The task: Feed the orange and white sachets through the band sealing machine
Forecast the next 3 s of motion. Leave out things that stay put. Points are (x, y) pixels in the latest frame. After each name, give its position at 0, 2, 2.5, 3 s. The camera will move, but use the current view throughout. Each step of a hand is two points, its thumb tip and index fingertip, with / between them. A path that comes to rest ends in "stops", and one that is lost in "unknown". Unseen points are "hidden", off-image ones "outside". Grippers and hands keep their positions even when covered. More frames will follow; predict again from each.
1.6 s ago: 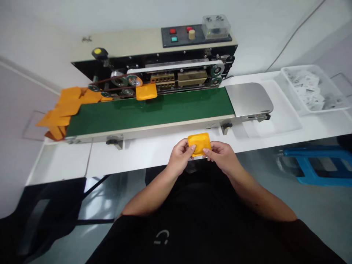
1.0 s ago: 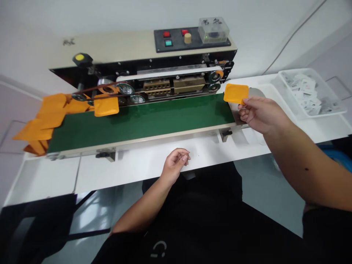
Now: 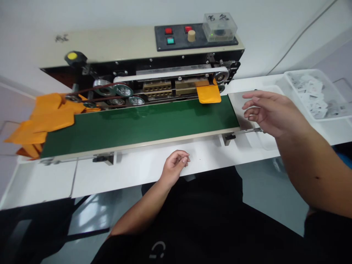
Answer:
left hand: (186, 158)/(187, 156) (198, 166)/(198, 165) stops

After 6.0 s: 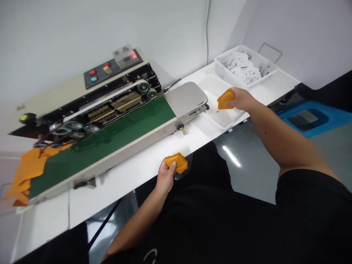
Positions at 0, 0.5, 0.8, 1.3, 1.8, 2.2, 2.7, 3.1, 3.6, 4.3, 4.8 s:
stack of orange sachets: (177, 163) (188, 157) (189, 159) (175, 161) (161, 157) (158, 159) (158, 159) (155, 162) (149, 162) (152, 164) (146, 156)
orange sachet: (226, 100) (215, 137) (198, 144) (176, 151) (171, 146) (158, 101) (154, 95) (150, 97) (134, 109) stops
orange sachet: hidden hidden hidden hidden hidden hidden hidden hidden hidden (149, 155) (162, 142)
left hand: (175, 162)/(174, 158) (186, 153)/(179, 144) (188, 154)/(189, 150) (171, 155)/(175, 153) (157, 157)/(161, 155) (154, 159)/(159, 158) (153, 159)/(158, 157) (149, 163)/(151, 156) (143, 164)/(145, 155) (148, 163)/(153, 150) (143, 156)/(145, 148)
right hand: (226, 104)/(226, 97) (217, 135)/(220, 130) (199, 145)/(203, 142) (177, 153)/(181, 151) (175, 143)/(180, 138) (166, 105)/(170, 104) (166, 94)/(165, 98) (162, 95)/(160, 99) (155, 118)/(162, 120) (155, 153)/(160, 148) (166, 139)/(174, 135)

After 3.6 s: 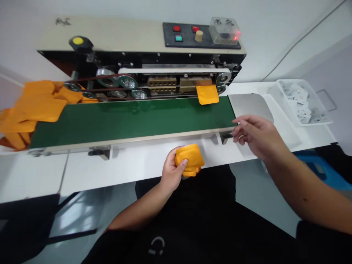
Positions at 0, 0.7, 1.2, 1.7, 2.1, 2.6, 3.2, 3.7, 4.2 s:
stack of orange sachets: (189, 160) (206, 168) (204, 157) (202, 154) (200, 154) (197, 154) (192, 153) (191, 154) (202, 164)
orange sachet: hidden (220, 162) (244, 155) (264, 149) (273, 135) (250, 90) (229, 89) (208, 93) (208, 93)
left hand: (185, 160)/(182, 148) (213, 170)/(205, 151) (208, 158)/(199, 145) (206, 154)/(198, 143) (203, 154)/(195, 144) (199, 153)/(191, 144) (194, 153)/(187, 145) (192, 155)/(186, 146) (210, 166)/(200, 155)
right hand: (234, 119)/(233, 123) (221, 160)/(220, 153) (242, 151)/(241, 146) (252, 150)/(256, 147) (261, 140)/(258, 135) (247, 95)/(252, 95) (229, 93)/(232, 91) (221, 133)/(219, 124) (211, 166)/(210, 161)

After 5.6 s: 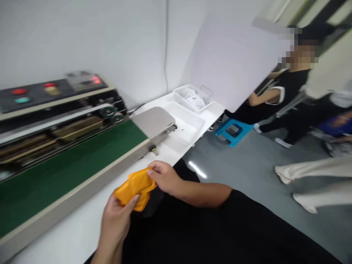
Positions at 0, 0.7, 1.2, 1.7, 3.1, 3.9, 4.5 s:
stack of orange sachets: (132, 194) (133, 193) (131, 193) (130, 193) (137, 199) (134, 201) (129, 201)
orange sachet: (142, 181) (148, 155) (145, 137) (130, 119) (69, 146) stops
orange sachet: hidden hidden hidden hidden (135, 190) (148, 166) (148, 165)
left hand: (140, 192)/(131, 185) (137, 194)/(130, 186) (134, 194)/(129, 186) (133, 193)/(128, 186) (142, 197)/(136, 189) (138, 199)/(131, 193) (134, 199)/(127, 194)
right hand: (143, 173)/(147, 173) (154, 154)/(157, 144) (151, 141)/(158, 134) (138, 121)/(141, 119) (139, 191)/(143, 187) (149, 166)/(155, 156) (149, 160)/(151, 158)

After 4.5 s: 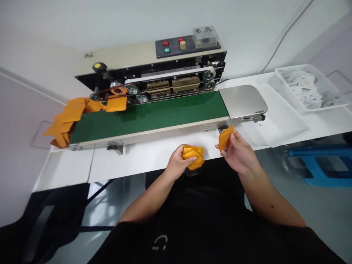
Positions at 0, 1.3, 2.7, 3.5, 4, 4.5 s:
stack of orange sachets: (193, 156) (186, 150) (195, 149) (200, 154) (195, 154) (190, 151)
orange sachet: (226, 138) (221, 82) (163, 96) (163, 96) (163, 96) hidden
left hand: (198, 157)/(192, 150) (190, 150)/(185, 146) (194, 148)/(193, 144) (201, 153)/(195, 147) (196, 153)/(190, 147) (190, 149)/(185, 145)
right hand: (229, 134)/(227, 133) (225, 86)/(226, 85) (204, 152)/(205, 147) (288, 129)/(290, 125) unknown

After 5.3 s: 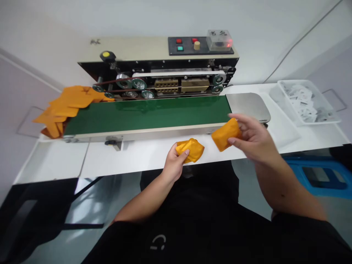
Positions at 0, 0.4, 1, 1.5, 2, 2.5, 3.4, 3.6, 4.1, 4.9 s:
stack of orange sachets: (190, 150) (185, 150) (179, 147) (181, 149) (196, 155) (192, 156) (188, 157) (188, 157) (184, 157) (184, 154)
orange sachet: (226, 134) (235, 99) (224, 88) (116, 101) (116, 101) (116, 101) (116, 101) (116, 101) (116, 101) hidden
orange sachet: hidden hidden hidden hidden (202, 153) (211, 152) (232, 140) (237, 142) (226, 146) (249, 95)
left hand: (190, 149)/(187, 144) (181, 148)/(181, 143) (176, 146)/(176, 143) (178, 147)/(178, 144) (198, 155)/(193, 150) (197, 157)/(190, 150) (192, 156)/(185, 151) (192, 156)/(186, 151) (188, 156)/(182, 152) (187, 153)/(181, 148)
right hand: (224, 143)/(227, 124) (236, 102)/(241, 103) (230, 93)/(232, 90) (229, 120)/(234, 117) (202, 160)/(203, 155) (212, 155)/(213, 156) (235, 145)/(234, 145) (232, 148)/(237, 144) (231, 145)/(232, 142) (249, 101)/(257, 94)

